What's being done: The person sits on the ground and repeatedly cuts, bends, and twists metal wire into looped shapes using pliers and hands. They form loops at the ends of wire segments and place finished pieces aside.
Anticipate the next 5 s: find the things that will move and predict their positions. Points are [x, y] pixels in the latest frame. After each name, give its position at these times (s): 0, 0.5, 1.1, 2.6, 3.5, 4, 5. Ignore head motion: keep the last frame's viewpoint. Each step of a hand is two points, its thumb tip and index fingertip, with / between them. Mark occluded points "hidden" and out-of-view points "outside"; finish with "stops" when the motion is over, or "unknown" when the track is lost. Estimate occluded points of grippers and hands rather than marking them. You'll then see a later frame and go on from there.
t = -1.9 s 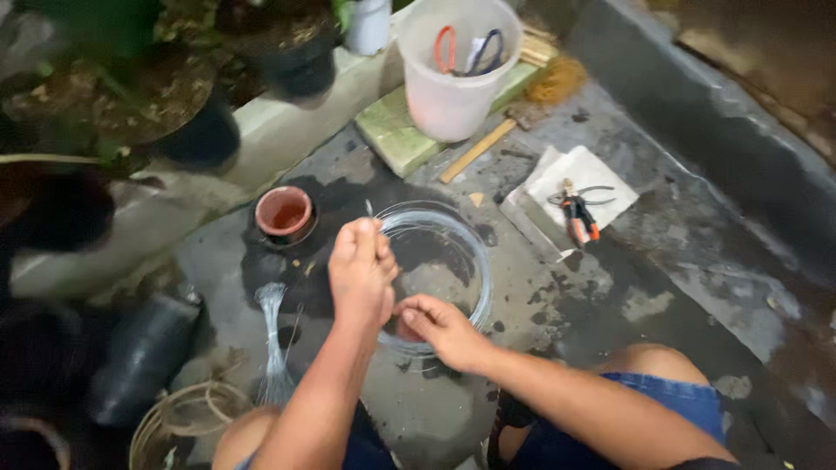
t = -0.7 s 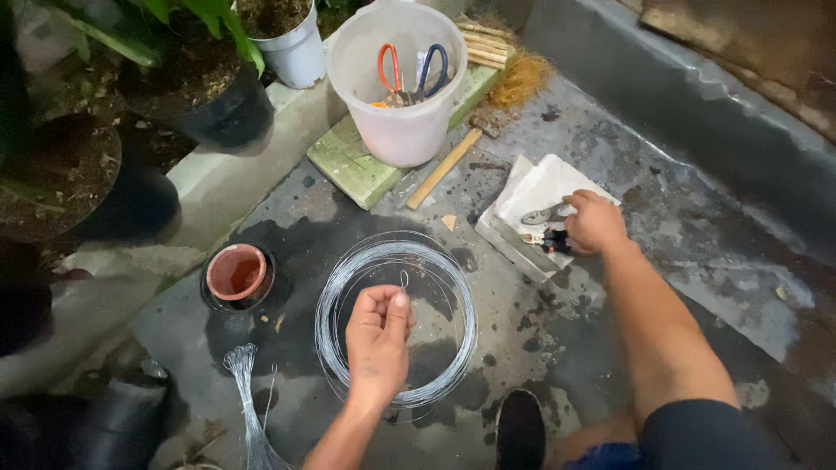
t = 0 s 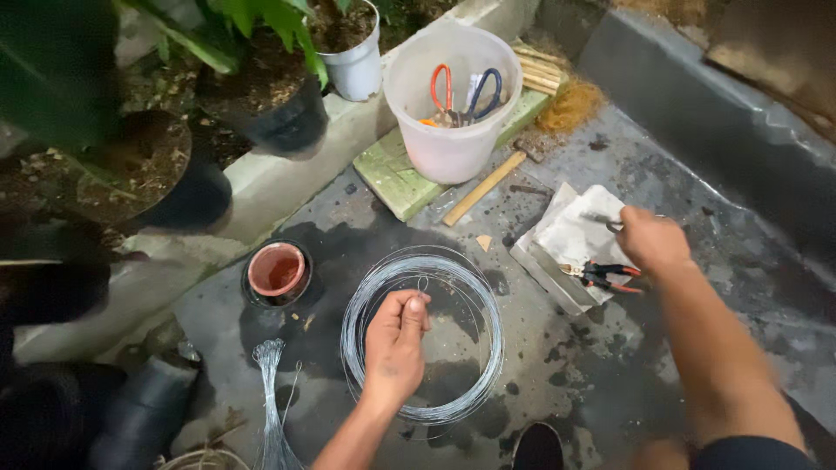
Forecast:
gray metal pliers: [614, 222] [698, 194] [466, 331] [396, 411] [393, 417] [384, 420] [387, 408]
folded wire piece with looped end: [418, 307] [408, 301] [396, 314] [414, 359] [420, 363] [418, 355] [402, 333]
left hand: [419, 301]/[428, 304] [408, 304]/[424, 292] [392, 324]/[409, 318] [413, 358]/[427, 368] [415, 365]/[425, 370] [409, 362]/[406, 362] [400, 332]/[410, 339]
right hand: [611, 226]/[617, 213] [675, 206]/[689, 156] [482, 321]/[478, 289] [468, 355]/[448, 323] [468, 358]/[448, 329] [456, 363]/[443, 326] [460, 362]/[441, 314]

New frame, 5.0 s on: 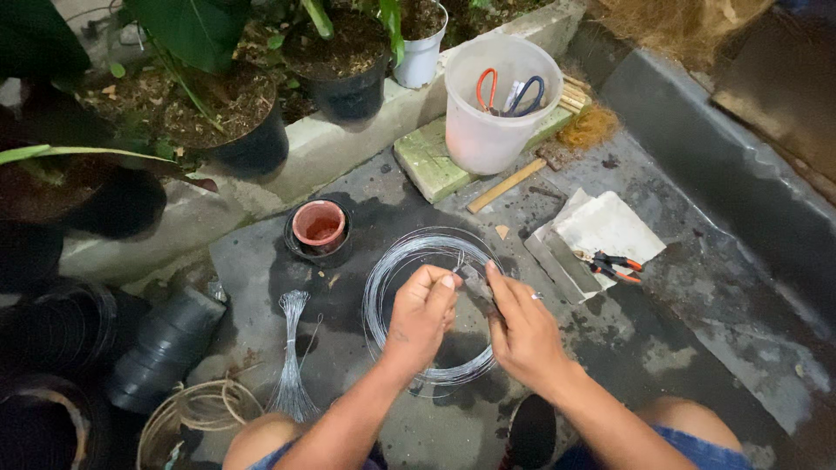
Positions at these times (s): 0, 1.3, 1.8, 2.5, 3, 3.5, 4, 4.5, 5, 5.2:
gray metal pliers: [482, 290] [476, 294] [486, 284] [484, 297] [484, 298] [482, 299] [483, 291] [479, 289] [477, 293] [509, 277]
left hand: [451, 278]/[458, 286] [456, 290]/[454, 287] [448, 278]/[458, 285] [450, 288]/[450, 306] [454, 292]/[453, 309] [454, 297]/[451, 312] [451, 283]/[457, 297] [453, 283]/[455, 287] [451, 285]/[453, 287] [440, 283]/[437, 274]
right hand: [496, 312]/[491, 264] [490, 314]/[482, 271] [486, 305]/[487, 258] [488, 314]/[474, 271] [488, 314]/[474, 272] [488, 314]/[471, 273] [493, 306]/[479, 260] [492, 311]/[480, 263] [492, 312]/[478, 266] [512, 293]/[504, 257]

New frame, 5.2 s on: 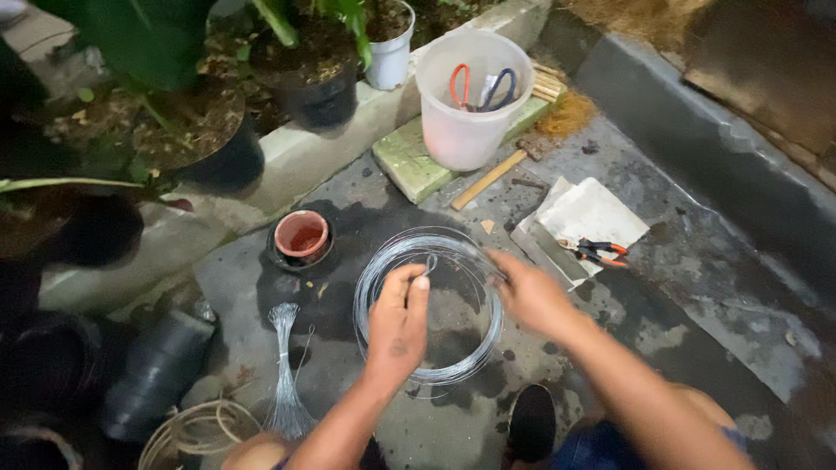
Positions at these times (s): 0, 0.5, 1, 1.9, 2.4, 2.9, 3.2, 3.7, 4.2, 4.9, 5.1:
gray metal pliers: [491, 270] [573, 217] stops
folded wire piece with looped end: [425, 281] [412, 297] [382, 256] [400, 282] [386, 302] [358, 306] [341, 303] [331, 305] [339, 293] [433, 308] [470, 317]
left hand: [422, 282]/[419, 273] [411, 290]/[419, 293] [372, 254]/[382, 254] [363, 238]/[374, 240] [320, 233]/[329, 231] [270, 240]/[280, 237] [238, 256]/[245, 250] [220, 264]/[227, 262] [223, 250]/[241, 233] [382, 278]/[360, 248] [465, 331]/[467, 311]
right hand: [497, 286]/[487, 250] [567, 229]/[574, 214] [489, 212]/[488, 206] [427, 309]/[421, 323] [423, 333]/[415, 349] [421, 348]/[413, 362] [428, 337]/[420, 344] [427, 341]/[420, 347] [438, 337]/[426, 339] [482, 308]/[485, 309] [481, 317]/[481, 314]

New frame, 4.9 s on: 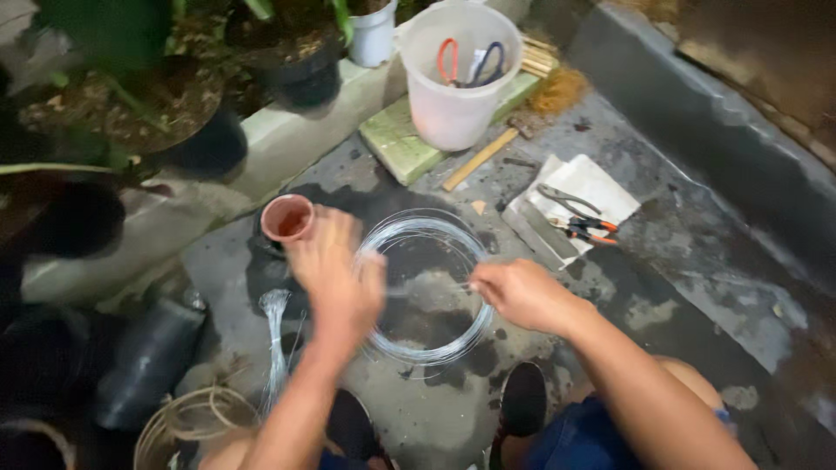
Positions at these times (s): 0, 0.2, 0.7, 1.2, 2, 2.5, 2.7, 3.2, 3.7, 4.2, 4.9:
orange and black wire cutters: [584, 227] [584, 227] [580, 234] [578, 232] [457, 294] [452, 308] [451, 309] [453, 308] [454, 310] [554, 221] [566, 227]
folded wire piece with looped end: [425, 289] [461, 296] [443, 271] [413, 244] [388, 251] [351, 251] [351, 252] [352, 255] [358, 261] [344, 268] [358, 284]
left hand: [371, 260]/[347, 229] [457, 310]/[458, 290] [443, 278]/[452, 274] [418, 251]/[424, 240] [406, 248]/[414, 233] [400, 273]/[417, 252] [396, 273]/[415, 251] [401, 276]/[416, 254] [404, 283]/[419, 257] [329, 240]/[338, 236] [302, 229]/[308, 228]
right hand: [473, 287]/[477, 287] [472, 296]/[472, 292] [591, 245]/[588, 224] [577, 247]/[590, 222] [469, 322]/[436, 294] [469, 339]/[438, 310] [470, 341]/[436, 307] [473, 340]/[438, 306] [468, 342]/[440, 320] [539, 227]/[555, 219] [500, 217]/[511, 201]

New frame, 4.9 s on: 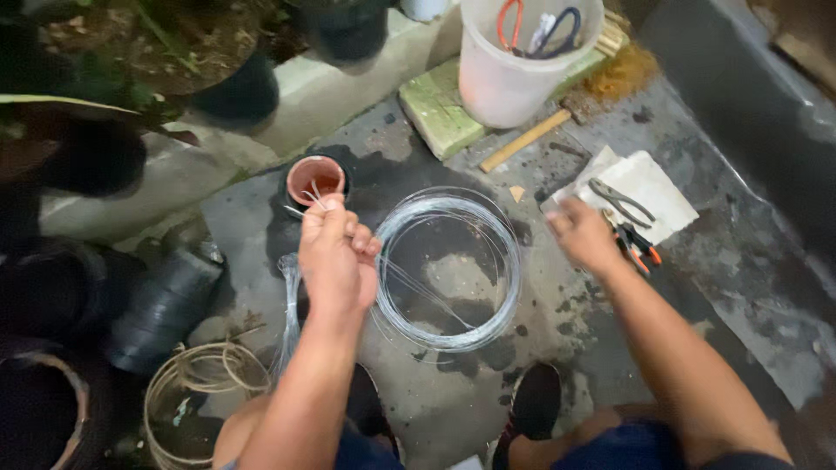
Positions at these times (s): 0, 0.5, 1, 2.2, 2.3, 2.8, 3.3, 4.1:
folded wire piece with looped end: [385, 268] [404, 240] [459, 209] [414, 274] [413, 275] [408, 280] [403, 287] [303, 235]
left hand: [333, 202]/[339, 201] [359, 185]/[370, 174] [478, 245]/[495, 247] [376, 206]/[394, 203] [373, 205]/[391, 201] [359, 202]/[378, 194] [355, 199]/[377, 198] [272, 198]/[290, 189]
right hand: [543, 211]/[557, 195] [464, 305]/[450, 300] [490, 283]/[480, 289] [449, 332]/[437, 340] [449, 336]/[438, 342] [444, 345]/[432, 350] [442, 351]/[429, 355] [521, 251]/[519, 245]

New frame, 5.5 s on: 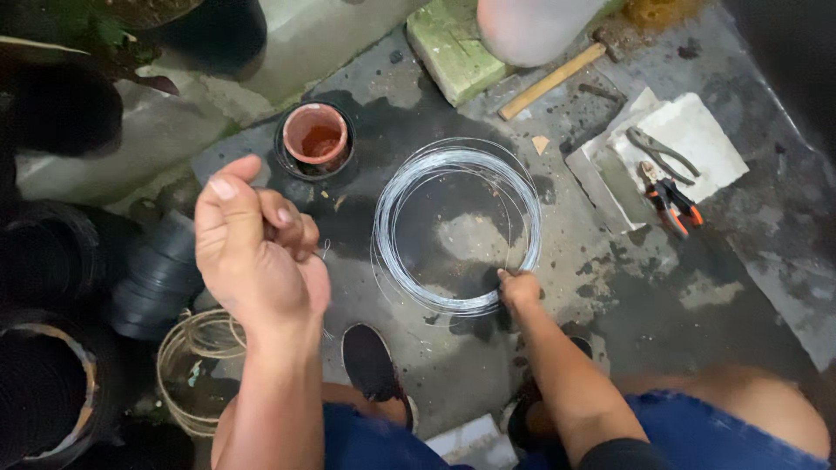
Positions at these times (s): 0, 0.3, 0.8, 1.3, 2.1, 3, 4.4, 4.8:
folded wire piece with looped end: [277, 222] [273, 225] hidden hidden hidden [370, 214] [358, 237] [362, 239]
coil of silver wire: [457, 231] [457, 228] [451, 232] [452, 231] [445, 233] [399, 311] [466, 247] [464, 250]
left hand: [214, 178]/[249, 168] [218, 182]/[250, 173] [214, 178]/[249, 163] [220, 174]/[257, 160] [267, 169]/[294, 157] [403, 188]/[409, 192] [427, 252]/[428, 253] [428, 254]/[431, 254]
right hand: [495, 258]/[505, 266] [480, 264]/[481, 267] [509, 246]/[511, 244] [523, 249]/[518, 248] [521, 241]/[520, 233] [620, 300]/[615, 286] [590, 227]/[589, 216] [548, 243]/[567, 225]

